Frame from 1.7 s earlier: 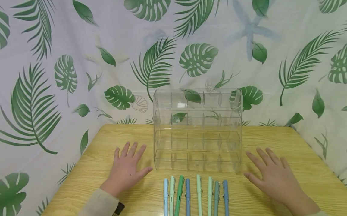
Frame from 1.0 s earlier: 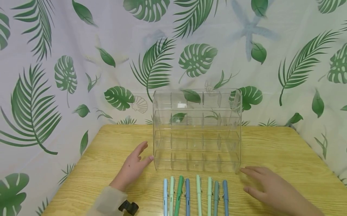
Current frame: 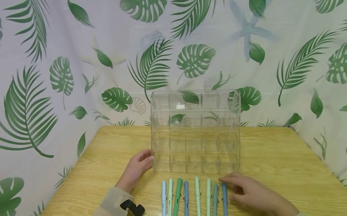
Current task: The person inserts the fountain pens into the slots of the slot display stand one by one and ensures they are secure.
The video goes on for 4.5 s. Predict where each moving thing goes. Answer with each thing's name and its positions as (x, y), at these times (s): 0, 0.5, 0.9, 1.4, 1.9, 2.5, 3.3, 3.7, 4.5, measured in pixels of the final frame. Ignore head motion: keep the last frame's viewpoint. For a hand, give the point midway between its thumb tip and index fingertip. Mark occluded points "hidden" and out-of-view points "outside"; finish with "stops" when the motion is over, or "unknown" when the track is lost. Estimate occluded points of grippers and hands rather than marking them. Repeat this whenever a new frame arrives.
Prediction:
blue fountain pen: (225, 200) (226, 200) (226, 201) (226, 202) (228, 203) (231, 203) (229, 193) (229, 174) (225, 147)
right hand: (224, 180) (225, 181) (226, 185) (228, 188) (229, 189) (234, 190) (232, 172) (232, 158) (230, 136)

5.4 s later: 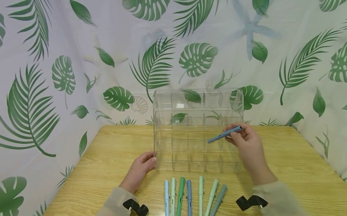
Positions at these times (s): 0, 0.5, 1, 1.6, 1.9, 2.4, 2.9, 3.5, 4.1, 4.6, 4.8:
right hand: (231, 126) (226, 130) (225, 129) (231, 128) (235, 130) (240, 141) (232, 157) (226, 174) (223, 184) stops

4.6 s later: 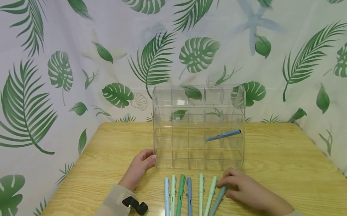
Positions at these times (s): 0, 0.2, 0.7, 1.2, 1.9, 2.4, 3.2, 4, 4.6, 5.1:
gray-green fountain pen: (219, 200) (219, 201) (220, 201) (223, 199) (225, 197) (232, 188) (237, 147) (234, 113) (229, 107) (221, 111)
right hand: (221, 182) (223, 182) (226, 183) (231, 182) (232, 178) (237, 170) (245, 135) (243, 106) (236, 100) (226, 105)

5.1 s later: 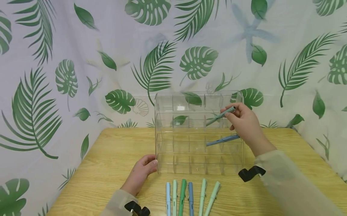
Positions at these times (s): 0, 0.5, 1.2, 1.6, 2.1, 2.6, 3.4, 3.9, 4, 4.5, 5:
right hand: (225, 109) (225, 110) (228, 110) (233, 109) (240, 113) (242, 122) (235, 150) (226, 165) (224, 167) (222, 174) (219, 177)

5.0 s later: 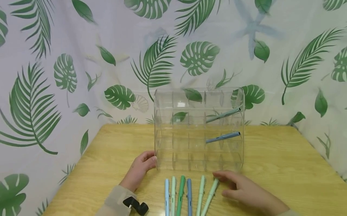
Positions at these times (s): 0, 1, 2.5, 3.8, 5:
pale green fountain pen: (210, 197) (209, 200) (215, 197) (215, 174) (209, 134)
right hand: (218, 175) (215, 183) (223, 180) (221, 158) (217, 126)

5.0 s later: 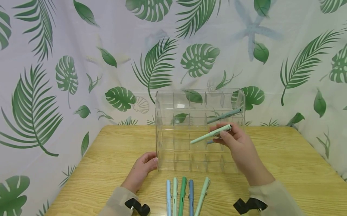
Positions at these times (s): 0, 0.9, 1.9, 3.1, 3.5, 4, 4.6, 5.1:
pale green fountain pen: (211, 134) (211, 111) (205, 114) stops
right hand: (218, 126) (219, 104) (210, 109) (215, 108) (218, 109) (221, 113) (223, 128) (222, 145)

